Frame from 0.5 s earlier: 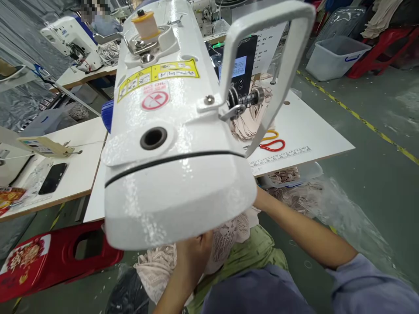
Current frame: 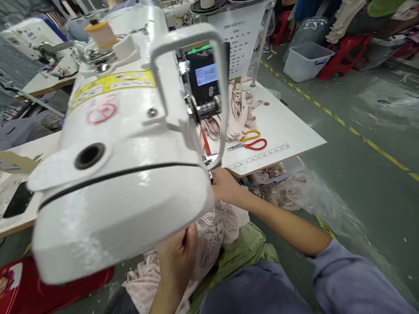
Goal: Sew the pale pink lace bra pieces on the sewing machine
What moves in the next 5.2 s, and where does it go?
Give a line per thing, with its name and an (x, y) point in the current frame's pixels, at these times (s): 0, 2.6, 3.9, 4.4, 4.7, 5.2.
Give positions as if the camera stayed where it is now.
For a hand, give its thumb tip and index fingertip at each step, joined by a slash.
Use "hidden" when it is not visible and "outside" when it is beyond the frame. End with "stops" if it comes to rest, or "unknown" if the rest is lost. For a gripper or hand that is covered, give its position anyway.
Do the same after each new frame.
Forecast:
pale pink lace bra: (215, 231) (231, 244) (222, 284) (222, 282) stops
left hand: (192, 223)/(196, 212) (198, 238)/(203, 235) (204, 267)/(210, 273) unknown
right hand: (201, 183)/(201, 184) (239, 222)/(244, 221) (218, 283)/(219, 288) (220, 263)/(235, 269) unknown

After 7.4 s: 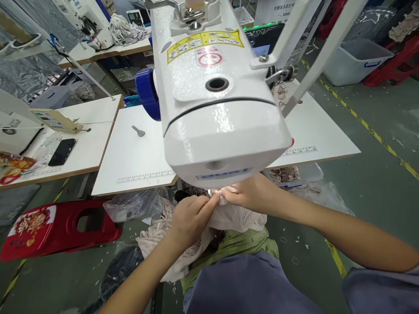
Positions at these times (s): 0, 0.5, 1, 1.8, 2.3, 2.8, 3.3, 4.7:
pale pink lace bra: (234, 214) (227, 215) (235, 215) (243, 209) (240, 208) (233, 206) (191, 247) (225, 236)
left hand: (209, 202)/(217, 195) (205, 201)/(219, 194) (212, 202)/(222, 195) (214, 202)/(223, 192) (213, 201)/(220, 191) (211, 202)/(211, 204) (180, 221)/(185, 229) (214, 212)/(217, 221)
right hand: (228, 189)/(242, 192) (230, 193)/(222, 191) (235, 194)/(225, 183) (232, 180)/(218, 176) (231, 181)/(219, 169) (235, 190)/(232, 187) (190, 234)/(187, 224) (218, 217)/(214, 218)

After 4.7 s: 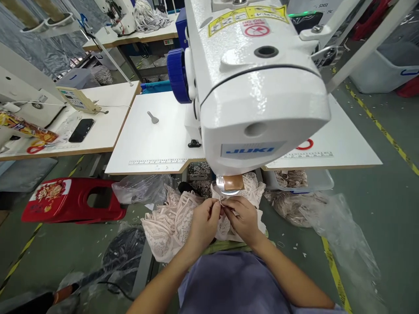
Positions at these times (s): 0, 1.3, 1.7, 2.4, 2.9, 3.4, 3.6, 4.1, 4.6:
pale pink lace bra: (228, 226) (226, 224) (225, 221) (226, 219) (234, 219) (254, 222) (254, 211) (253, 202) (252, 202)
scissors with red and yellow handles: (304, 144) (240, 217) (245, 224) (256, 219) (294, 151) (296, 148) stops
left hand: (220, 202)/(222, 211) (221, 202)/(225, 211) (216, 197)/(215, 210) (207, 195)/(211, 200) (206, 196)/(210, 198) (240, 195)/(237, 215) (234, 194)/(234, 193) (227, 187)/(227, 181) (226, 189)/(225, 185)
right hand: (223, 207)/(219, 207) (246, 223)/(239, 210) (251, 234)/(243, 216) (262, 221)/(252, 211) (275, 164)/(269, 164) (251, 186)/(246, 190) (244, 174)/(248, 176) (233, 161)/(236, 162) (232, 159)/(233, 161)

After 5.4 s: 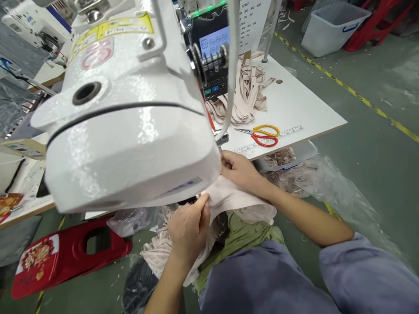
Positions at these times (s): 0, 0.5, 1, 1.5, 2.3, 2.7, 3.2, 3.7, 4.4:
pale pink lace bra: (236, 201) (233, 203) (245, 234) (250, 248) (239, 251) (225, 259) (228, 263) (222, 258) (228, 245)
pale pink bra strap: hidden hidden hidden hidden (247, 109) (248, 213) (227, 216) (240, 198) (230, 212)
left hand: (205, 203)/(206, 197) (207, 203)/(210, 198) (206, 221)/(214, 219) (255, 227)/(249, 226) (226, 218)/(225, 226) (224, 226)/(224, 225) (231, 229)/(220, 246) (218, 224)/(209, 245) (228, 228)/(230, 235)
right hand: (213, 165)/(213, 167) (245, 196)/(248, 191) unknown

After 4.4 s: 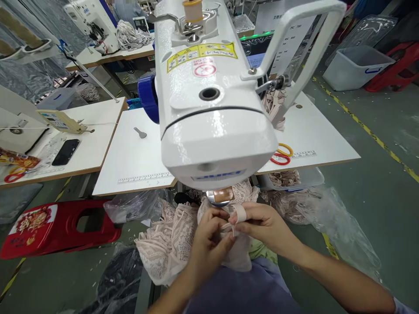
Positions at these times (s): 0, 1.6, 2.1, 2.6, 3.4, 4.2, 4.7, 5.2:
pale pink lace bra: (232, 244) (230, 235) (230, 235) (229, 222) (229, 212) (235, 211) (239, 217) (235, 214)
left hand: (234, 229)/(234, 237) (220, 199)/(230, 192) (220, 198)/(228, 192) (214, 203)/(220, 200) (211, 206)/(220, 203) (229, 208)/(228, 192) (230, 205)/(232, 190) (217, 207)/(209, 191)

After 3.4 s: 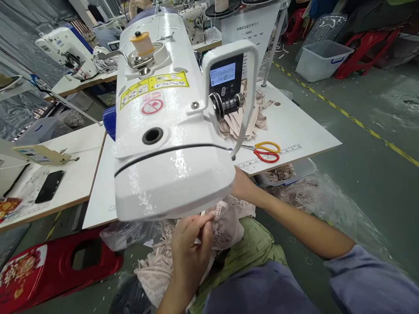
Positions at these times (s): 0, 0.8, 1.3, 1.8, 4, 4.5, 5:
pale pink lace bra: (225, 225) (230, 223) (235, 229) (230, 227) (228, 252) (239, 256) (238, 241)
pale pink bra strap: hidden hidden hidden hidden (130, 246) (217, 238) (220, 235)
left hand: (205, 223)/(214, 218) (225, 220)/(221, 204) (224, 218)/(224, 201) (212, 221)/(202, 207) (80, 238)/(78, 245) (216, 236)/(216, 246) (225, 244)/(224, 241)

